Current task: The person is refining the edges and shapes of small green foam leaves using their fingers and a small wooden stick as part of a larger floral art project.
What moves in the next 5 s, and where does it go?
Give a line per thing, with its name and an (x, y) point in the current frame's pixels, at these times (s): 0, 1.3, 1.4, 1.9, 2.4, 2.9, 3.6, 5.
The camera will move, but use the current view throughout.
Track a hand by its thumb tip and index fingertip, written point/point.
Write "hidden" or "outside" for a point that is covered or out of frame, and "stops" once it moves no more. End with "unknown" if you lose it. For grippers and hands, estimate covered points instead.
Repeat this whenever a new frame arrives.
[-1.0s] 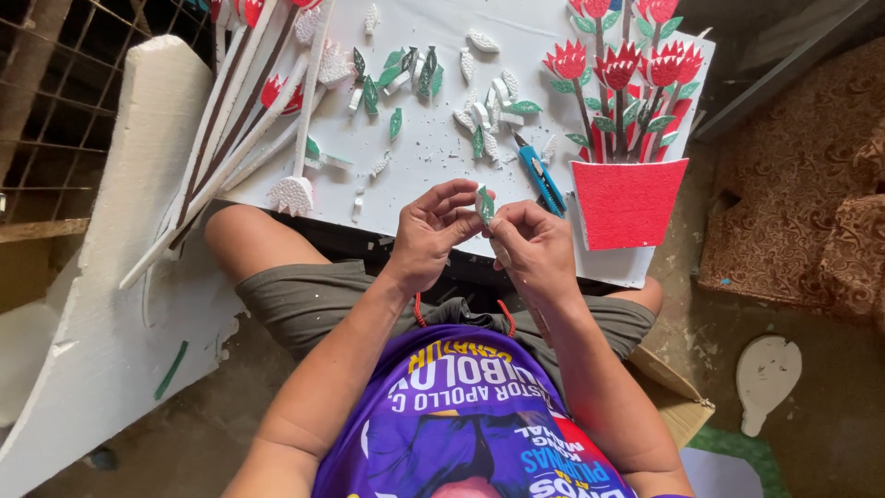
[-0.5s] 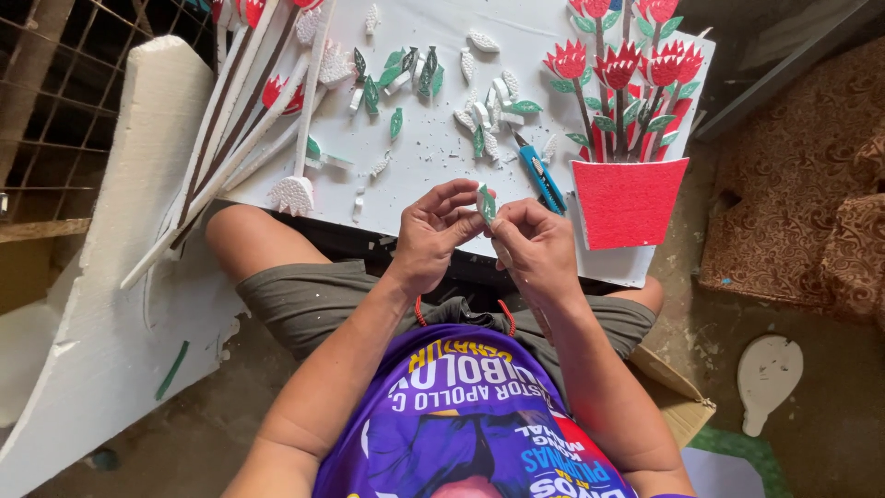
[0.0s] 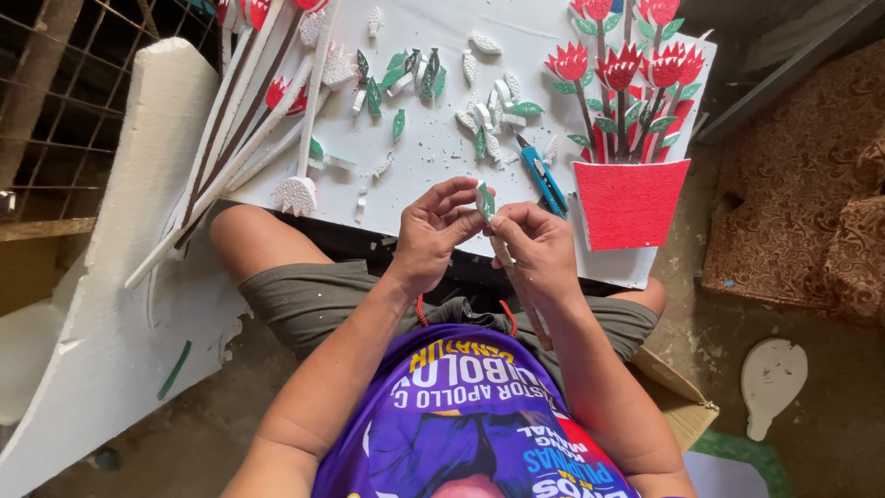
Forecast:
left hand: (484, 215)/(477, 179) (454, 203)/(479, 193) (468, 220)/(477, 192) (489, 221)/(489, 189) (484, 220)/(483, 198) (484, 225)/(485, 204) (485, 227)/(489, 208) (492, 228)/(493, 211)
right hand: (492, 221)/(494, 225) (506, 210)/(501, 218) (509, 208)/(503, 215) (509, 210)/(506, 216) (502, 214)/(502, 223) (500, 218)/(500, 224) stops

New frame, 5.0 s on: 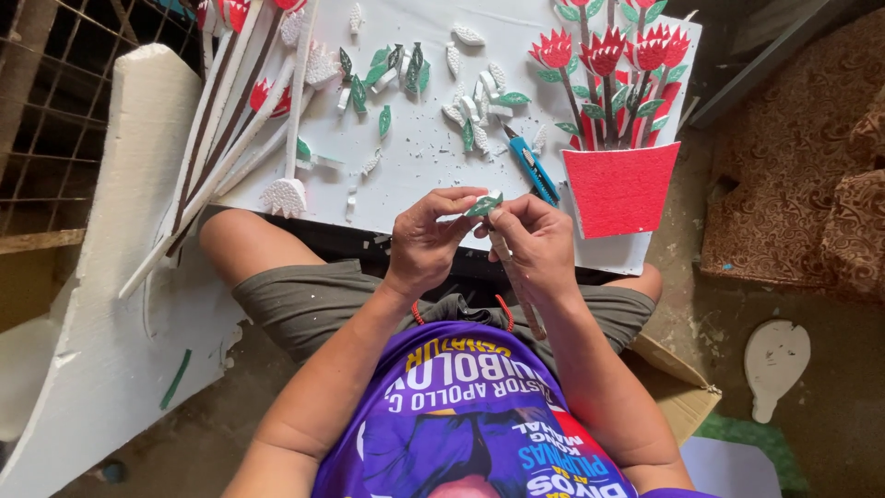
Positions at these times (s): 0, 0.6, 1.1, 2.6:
right hand: (491, 211)/(493, 218) (488, 210)/(492, 219) (486, 210)/(488, 217) (506, 201)/(498, 210)

